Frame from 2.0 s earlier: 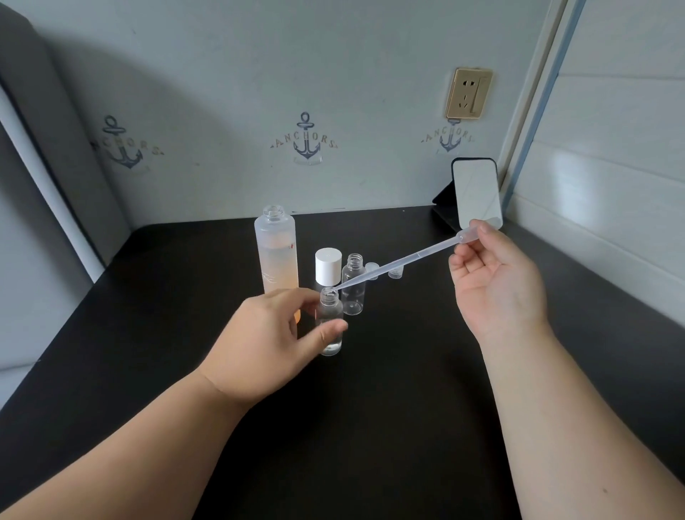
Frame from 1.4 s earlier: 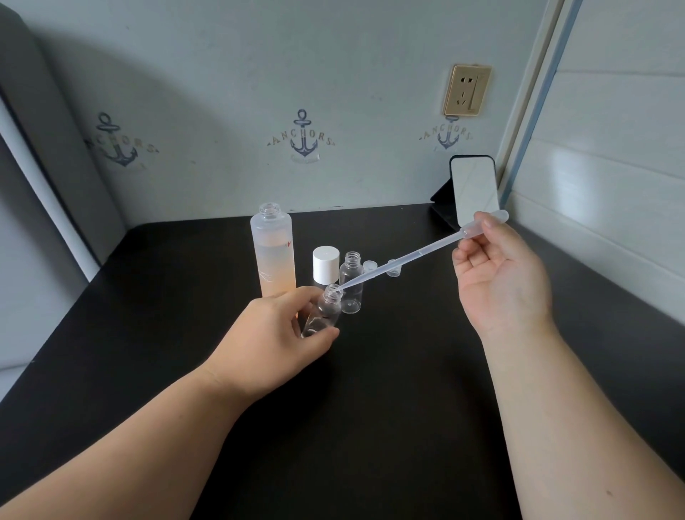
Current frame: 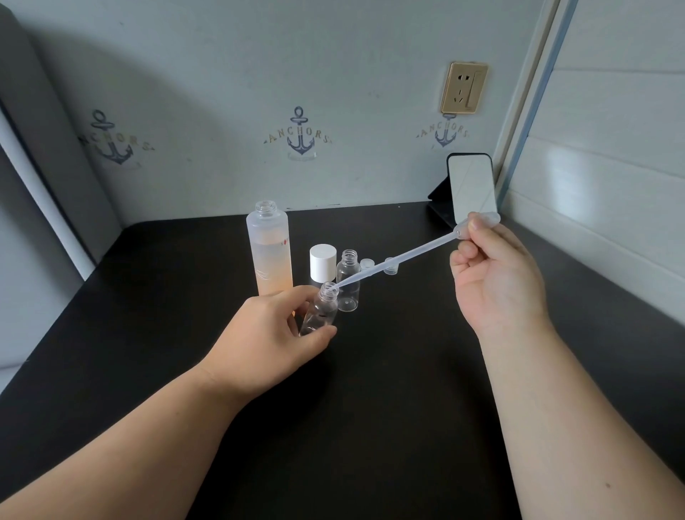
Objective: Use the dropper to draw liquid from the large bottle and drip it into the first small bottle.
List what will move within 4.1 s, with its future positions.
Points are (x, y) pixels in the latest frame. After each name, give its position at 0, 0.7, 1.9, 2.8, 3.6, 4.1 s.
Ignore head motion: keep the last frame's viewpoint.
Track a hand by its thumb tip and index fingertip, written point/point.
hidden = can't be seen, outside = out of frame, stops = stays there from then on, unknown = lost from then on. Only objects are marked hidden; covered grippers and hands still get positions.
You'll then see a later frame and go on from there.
clear plastic dropper: (416, 252) (416, 248) (409, 219) (399, 239) (364, 255) (367, 252)
large frosted orange-tinted bottle: (271, 261) (271, 261) (286, 264) (299, 277) stops
left hand: (331, 330)/(330, 308) (319, 297)/(314, 296) (300, 285)/(291, 260) (298, 295)/(295, 262) (305, 297)/(300, 263) (304, 297)/(298, 262)
right hand: (464, 227)/(469, 220) (473, 225)/(466, 220) (474, 217)/(469, 215) (451, 226)/(453, 223) (411, 241)/(409, 232) (413, 239)/(410, 228)

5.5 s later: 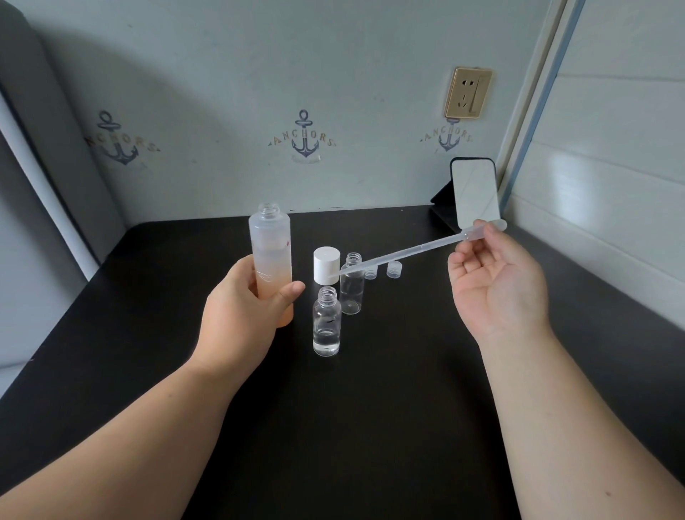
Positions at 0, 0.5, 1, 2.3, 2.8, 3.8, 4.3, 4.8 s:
clear plastic dropper: (420, 249) (418, 255) (419, 254) (420, 254) (418, 253) (402, 235) (410, 221) (419, 230)
large frosted orange-tinted bottle: (273, 265) (277, 263) (277, 263) (277, 263) (277, 263) (276, 264) (290, 264) (292, 270)
left hand: (298, 280)/(276, 261) (265, 267)/(259, 253) (346, 331)/(325, 330) (336, 330)/(333, 316) (338, 327)/(331, 319) (296, 279)/(274, 257) (300, 286)/(295, 262) (291, 290)/(286, 251)

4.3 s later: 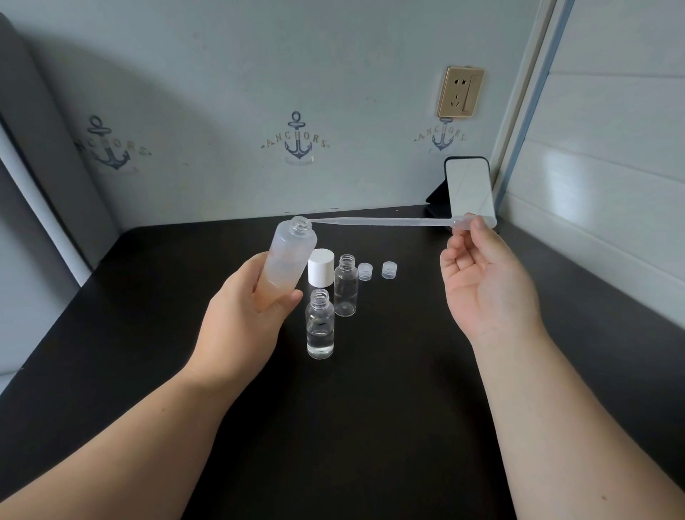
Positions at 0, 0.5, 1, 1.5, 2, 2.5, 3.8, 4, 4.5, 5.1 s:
clear plastic dropper: (402, 222) (412, 231) (398, 244) (368, 260) (367, 260) (393, 246) (412, 258) (412, 258) (412, 257) (418, 256)
large frosted orange-tinted bottle: (283, 267) (285, 273) (294, 281) (303, 284) (302, 284) (294, 282) (273, 268) stops
left hand: (293, 289)/(287, 265) (284, 293)/(278, 254) (290, 302)/(284, 260) (295, 306)/(286, 261) (296, 307)/(287, 262) (292, 304)/(283, 259) (298, 284)/(266, 255) (274, 282)/(256, 251) (327, 315)/(314, 308) (326, 338)/(331, 309)
right hand: (469, 223)/(463, 222) (470, 225)/(471, 220) (451, 234)/(453, 228) (412, 245)/(413, 237) (413, 244)/(408, 237) (449, 233)/(443, 229) (464, 231)/(462, 231) (463, 231)/(461, 234) (464, 227)/(462, 229) (470, 225)/(468, 224)

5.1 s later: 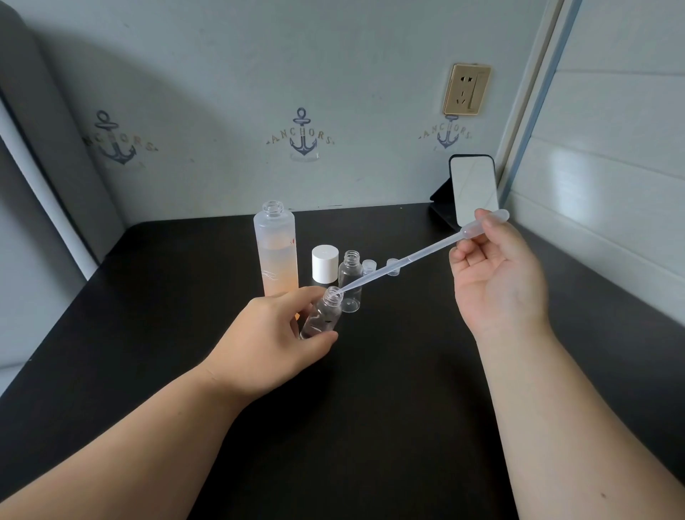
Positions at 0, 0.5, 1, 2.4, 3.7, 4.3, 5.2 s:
clear plastic dropper: (423, 253) (421, 253) (419, 253) (402, 237) (412, 238) (383, 255) (375, 258)
large frosted orange-tinted bottle: (278, 262) (278, 262) (278, 262) (278, 263) (302, 273) (311, 280) (312, 282)
left hand: (331, 333)/(335, 305) (333, 332)/(337, 301) (332, 331)/(335, 304) (293, 277)/(263, 247) (295, 296)/(291, 258) (305, 301)/(293, 260) (307, 302)/(294, 262)
right hand: (475, 222)/(474, 221) (469, 221)/(473, 227) (466, 227)/(468, 223) (465, 227)/(458, 226) (465, 229)/(469, 224) (428, 240)/(432, 231) (422, 242)/(419, 231)

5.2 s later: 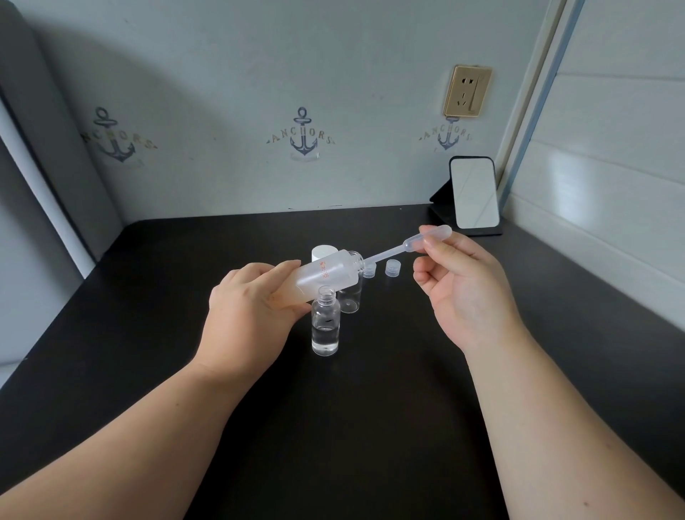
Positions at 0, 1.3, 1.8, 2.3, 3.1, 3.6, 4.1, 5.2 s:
clear plastic dropper: (376, 258) (418, 240) (419, 254) (420, 254) (423, 254) (421, 253) (421, 252) (409, 246)
large frosted orange-tinted bottle: (311, 282) (283, 259) (276, 262) stops
left hand: (306, 302)/(294, 262) (296, 280)/(284, 266) (297, 276)/(268, 254) (328, 310)/(314, 298) (333, 335)/(334, 310) (334, 334)/(334, 308) (334, 332)/(333, 307) (288, 279)/(300, 296)
right hand: (423, 243)/(420, 232) (477, 230)/(472, 227) (473, 231)/(469, 226) (473, 226)/(473, 226) (475, 223)/(475, 220) (471, 225)/(469, 219) (468, 228)/(471, 215) (467, 229)/(460, 228)

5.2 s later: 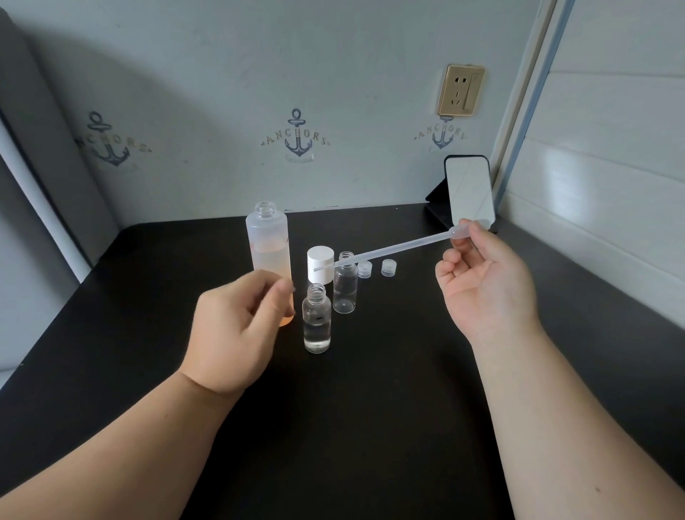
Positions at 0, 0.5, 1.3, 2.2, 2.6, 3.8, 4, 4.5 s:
clear plastic dropper: (404, 246) (398, 245) (401, 222) (396, 242) (369, 255) (402, 232) (405, 228) (409, 245)
large frosted orange-tinted bottle: (271, 263) (271, 263) (282, 262) (296, 276) (302, 279) (285, 269) (280, 264) (271, 262)
left hand: (282, 281)/(294, 297) (294, 278)/(266, 245) (291, 286)/(285, 250) (288, 298)/(282, 251) (292, 300)/(286, 253) (283, 291)/(267, 243) (281, 284)/(266, 240) (287, 278)/(262, 245)
right hand: (460, 228)/(454, 227) (454, 230)/(449, 230) (466, 223)/(461, 220) (450, 231)/(449, 226) (414, 241)/(415, 232) (463, 228)/(457, 225) stops

